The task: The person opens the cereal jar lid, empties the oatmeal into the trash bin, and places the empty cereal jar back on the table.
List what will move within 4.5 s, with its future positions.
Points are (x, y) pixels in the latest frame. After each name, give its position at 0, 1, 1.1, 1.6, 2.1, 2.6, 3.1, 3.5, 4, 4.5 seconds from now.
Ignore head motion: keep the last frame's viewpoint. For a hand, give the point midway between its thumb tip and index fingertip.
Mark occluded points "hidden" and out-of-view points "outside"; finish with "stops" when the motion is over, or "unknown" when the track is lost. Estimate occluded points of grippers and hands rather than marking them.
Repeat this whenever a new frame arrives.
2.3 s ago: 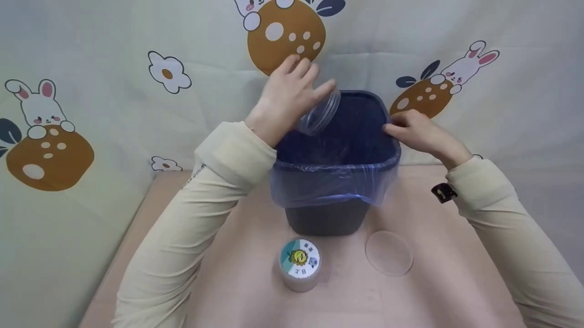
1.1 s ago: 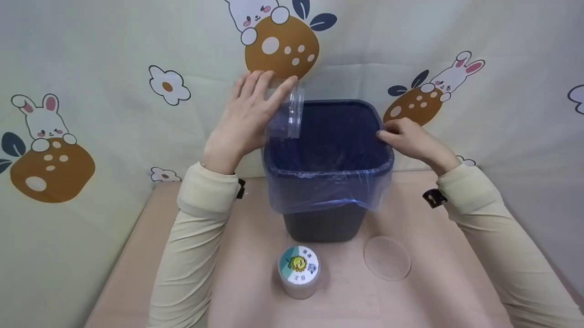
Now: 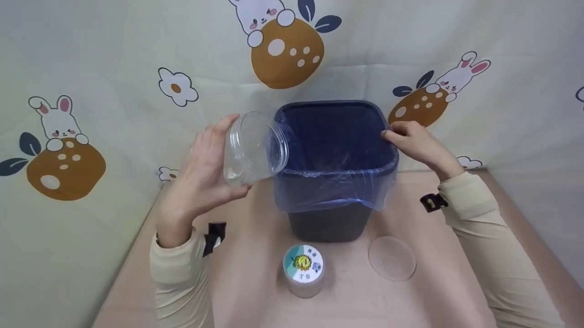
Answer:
large clear plastic jar: (255, 149) (298, 191) (310, 197) (353, 204) (379, 224) (378, 237) (368, 247) (365, 250) (364, 256) (365, 260)
left hand: (240, 154) (287, 201) (299, 206) (343, 213) (370, 230) (369, 243) (359, 255) (358, 258) (352, 263) (350, 268)
right hand: (382, 141) (402, 148) (403, 152) (409, 165) (412, 172) (414, 181) (411, 189) (409, 192) (407, 195) (405, 197)

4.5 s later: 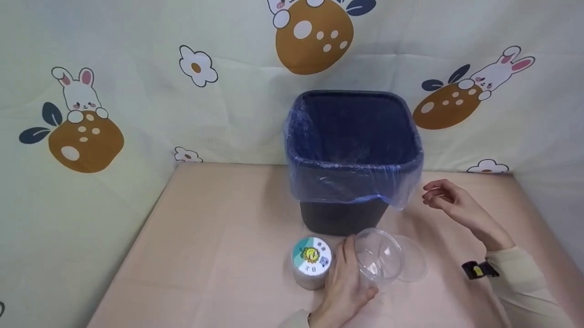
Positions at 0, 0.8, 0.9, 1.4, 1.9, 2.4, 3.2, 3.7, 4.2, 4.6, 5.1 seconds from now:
small clear oatmeal jar: (312, 274) (312, 274) (312, 274) (312, 274) (312, 274) (311, 272) (313, 267) (318, 254) (332, 252) (331, 252) (331, 260)
jar lid with teal and white cartoon label: (312, 255) (312, 255) (312, 255) (312, 255) (312, 255) (309, 255) (312, 248) (323, 240) (348, 247) (346, 249) (347, 259)
left hand: (359, 265) (369, 253) (370, 253) (365, 249) (333, 246) (304, 257) (309, 258) (317, 249) (336, 254) (337, 256) (340, 266)
right hand: (423, 197) (423, 198) (423, 198) (418, 200) (409, 205) (400, 224) (379, 237) (363, 240) (338, 247) (336, 252) (340, 266)

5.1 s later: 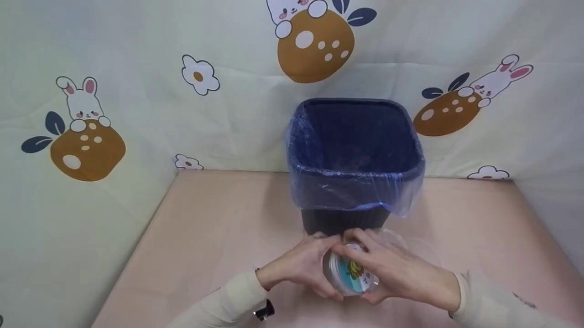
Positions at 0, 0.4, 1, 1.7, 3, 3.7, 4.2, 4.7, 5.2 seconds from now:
small clear oatmeal jar: (334, 269) (333, 260) (331, 265) (326, 273) (330, 265) (329, 268) (317, 265) (292, 248) (287, 250)
jar lid with teal and white cartoon label: (353, 270) (353, 257) (352, 264) (348, 277) (353, 264) (355, 270) (362, 273) (415, 240) (427, 211)
left hand: (342, 274) (339, 264) (340, 269) (336, 281) (342, 268) (339, 275) (323, 271) (293, 251) (286, 252)
right hand: (343, 275) (337, 258) (338, 270) (341, 289) (341, 279) (345, 289) (356, 288) (399, 251) (415, 217)

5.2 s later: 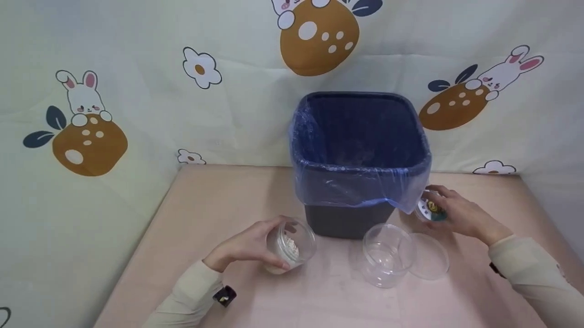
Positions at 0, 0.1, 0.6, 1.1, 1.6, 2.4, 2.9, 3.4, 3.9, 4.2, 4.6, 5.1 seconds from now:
small clear oatmeal jar: (290, 245) (288, 247) (285, 250) (285, 249) (280, 243) (279, 246) (272, 237) (247, 190) (258, 144) (276, 118) (292, 99) (305, 101)
jar lid with teal and white cartoon label: (432, 206) (431, 206) (421, 213) stops
left hand: (289, 247) (287, 249) (284, 252) (285, 251) (280, 245) (279, 245) (273, 237) (247, 194) (260, 144) (277, 119) (293, 101) (309, 104)
right hand: (419, 213) (420, 211) (410, 220) (414, 207) (426, 171) (413, 125) (410, 132) stops

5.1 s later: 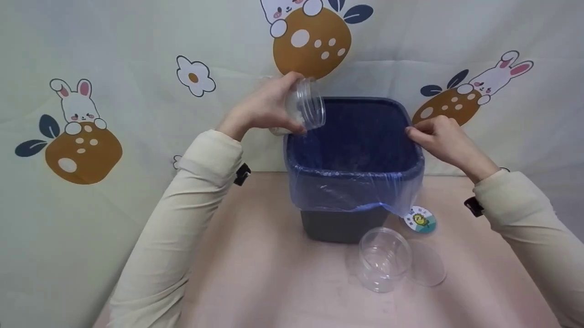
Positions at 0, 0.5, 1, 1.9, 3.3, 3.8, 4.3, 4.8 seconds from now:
small clear oatmeal jar: (298, 107) (299, 109) (300, 110) (302, 113) (307, 113) stops

